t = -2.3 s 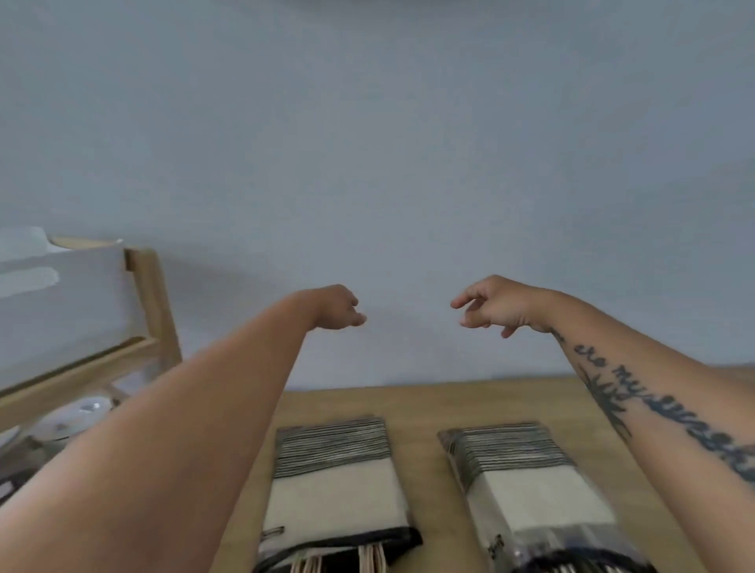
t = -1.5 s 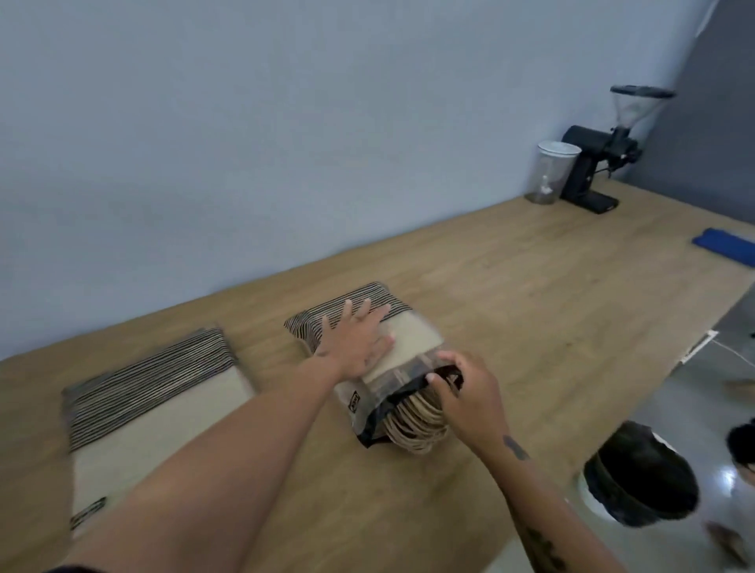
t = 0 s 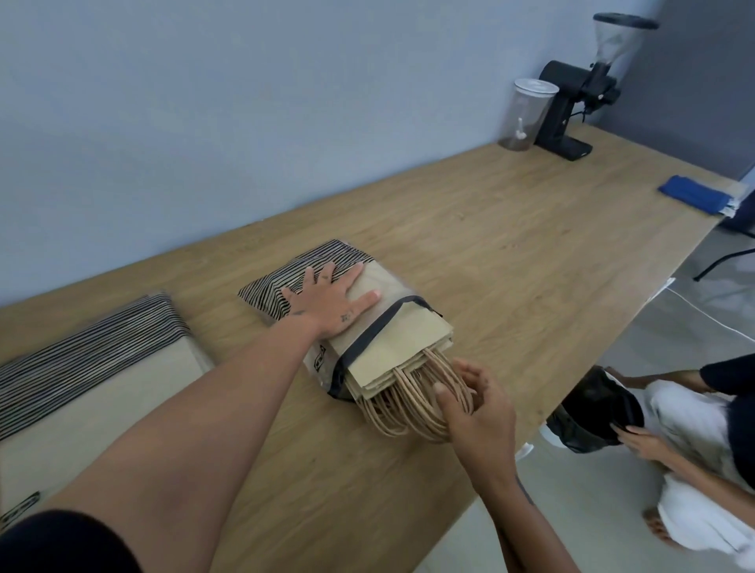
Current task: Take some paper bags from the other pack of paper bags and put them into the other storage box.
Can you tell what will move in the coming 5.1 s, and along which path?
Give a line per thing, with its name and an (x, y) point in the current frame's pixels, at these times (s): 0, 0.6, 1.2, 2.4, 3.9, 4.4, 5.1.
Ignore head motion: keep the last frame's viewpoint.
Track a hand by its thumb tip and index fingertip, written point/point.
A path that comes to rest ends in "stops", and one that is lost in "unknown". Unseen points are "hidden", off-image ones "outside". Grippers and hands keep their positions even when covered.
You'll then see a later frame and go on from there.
small striped plastic pack of paper bags: (344, 310) (344, 310) (346, 310) (320, 293) (326, 321) stops
stack of brown paper bags: (395, 346) (400, 357) (400, 376) (365, 382) (385, 502) outside outside
left hand: (379, 292)/(359, 261) (377, 295)/(361, 264) (368, 302)/(359, 276) (347, 297)/(338, 278) (379, 528)/(335, 488) outside outside/(278, 523)
right hand: (433, 385)/(447, 360) (433, 416)/(437, 396) (464, 354)/(470, 333) (394, 385)/(416, 355) (416, 546)/(423, 498) outside/(363, 572) outside/(325, 503)

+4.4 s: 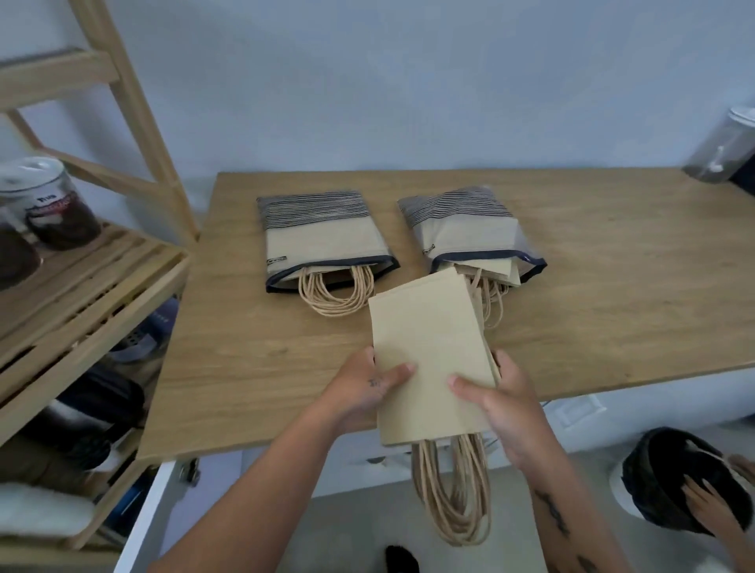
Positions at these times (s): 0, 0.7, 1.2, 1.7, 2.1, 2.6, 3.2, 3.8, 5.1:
stack of brown paper bags: (431, 358) (424, 340) (409, 334) (410, 327) (414, 322) (415, 321) (428, 321) stops
left hand: (418, 364)/(404, 358) (416, 352)/(412, 315) (402, 332)/(422, 328) (404, 301)/(417, 299) (402, 306)/(411, 303) (428, 304)/(410, 303) (431, 304)/(410, 300) (435, 304)/(409, 298) (423, 299)/(430, 312)
right hand: (444, 379)/(458, 357) (426, 340)/(451, 305) (421, 336)/(414, 320) (419, 338)/(412, 307) (429, 328)/(418, 304) (427, 330)/(418, 304) (450, 319)/(441, 308) (430, 327)/(445, 306) (429, 338)/(443, 311)

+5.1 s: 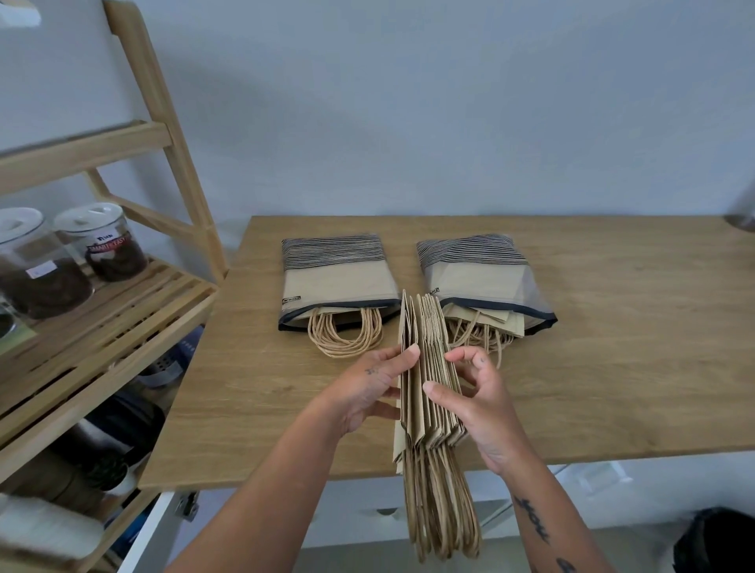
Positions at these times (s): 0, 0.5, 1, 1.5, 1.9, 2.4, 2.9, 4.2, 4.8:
stack of brown paper bags: (427, 372) (427, 374) (429, 376) (453, 366) (385, 288) (137, 89) outside outside outside
left hand: (421, 347)/(429, 361) (410, 369)/(413, 348) (421, 421)/(408, 368) (454, 401)/(412, 332) (396, 343)/(358, 261) (176, 166)/(63, 60) outside unknown
right hand: (424, 388)/(441, 361) (430, 388)/(439, 358) (431, 407)/(424, 353) (488, 413)/(480, 355) (418, 341)/(412, 266) (217, 172)/(181, 66) outside (30, 89)/(6, 69) outside

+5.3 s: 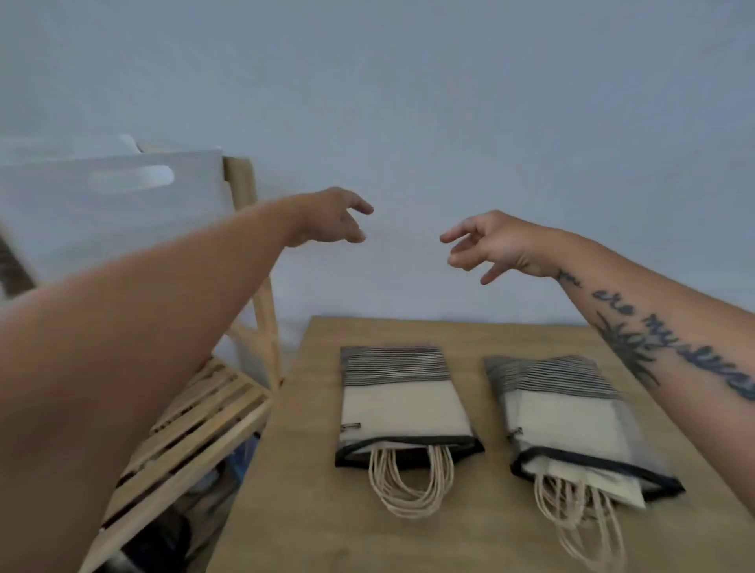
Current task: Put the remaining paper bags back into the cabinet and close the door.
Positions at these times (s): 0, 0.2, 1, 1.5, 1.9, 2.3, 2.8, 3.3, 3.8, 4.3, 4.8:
small striped plastic pack of paper bags: (569, 425) (569, 425) (569, 423) (511, 366) (410, 363) (405, 368) (416, 404) (427, 479) outside outside outside
large striped plastic pack of paper bags: (401, 408) (401, 408) (401, 408) (401, 408) (401, 408) (401, 408) (432, 478) outside outside hidden outside
left hand: (363, 238)/(368, 214) (436, 335)/(437, 312) (572, 449)/(531, 402) (509, 385)/(474, 337) (407, 384)/(373, 346) (390, 354)/(345, 340) (404, 419)/(370, 386) (425, 515)/(369, 465) outside unknown
right hand: (446, 261)/(439, 241) (539, 339)/(532, 321) (612, 452)/(628, 424) (546, 400)/(560, 361) (436, 386)/(450, 348) (429, 355)/(447, 335) (443, 413)/(460, 374) (472, 502)/(482, 439) outside outside outside

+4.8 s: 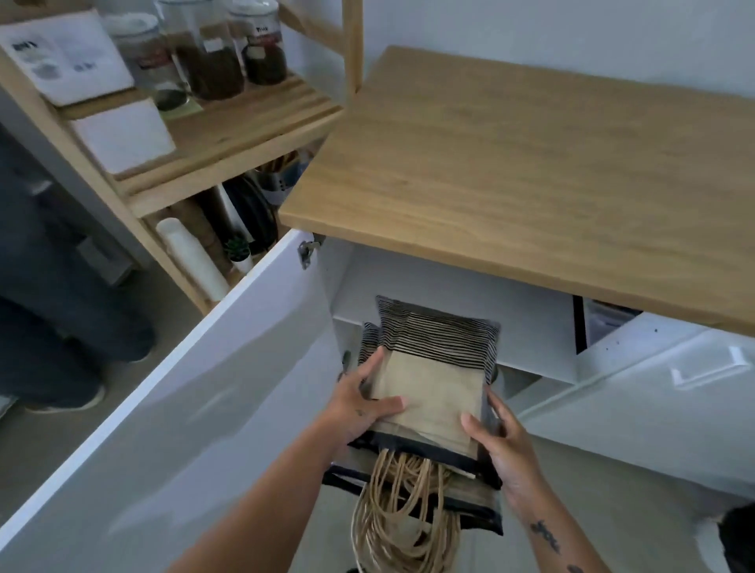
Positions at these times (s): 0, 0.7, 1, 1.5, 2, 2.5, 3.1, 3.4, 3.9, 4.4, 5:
small striped plastic pack of paper bags: (431, 388) (474, 274) (469, 269) (461, 294) (461, 294) (461, 294) (461, 294) (461, 294) (461, 294) (461, 294) hidden
large striped plastic pack of paper bags: (418, 479) (468, 324) (463, 317) (460, 316) (460, 316) (460, 316) (460, 316) (460, 316) (460, 316) (460, 316) hidden
white cabinet door: (195, 425) (195, 425) (195, 425) (195, 425) (195, 425) (207, 467) (261, 498) (317, 514) (435, 450) (484, 389) (461, 333)
left hand: (409, 402)/(387, 344) (458, 282)/(441, 253) (453, 277)/(440, 252) (433, 304)/(416, 284) (377, 368)/(352, 332) (105, 470)/(46, 427) outside outside outside/(527, 511) (626, 421)/(611, 367) (604, 325)/(619, 280)
right hand: (455, 421)/(474, 383) (493, 287)/(503, 272) (488, 281)/(491, 272) (494, 307)/(518, 294) (462, 353)/(491, 317) (410, 304)/(438, 240) (453, 317)/(463, 250) (508, 307)/(520, 250) (655, 306)/(660, 260) (669, 318)/(674, 261) (655, 323)/(680, 255)

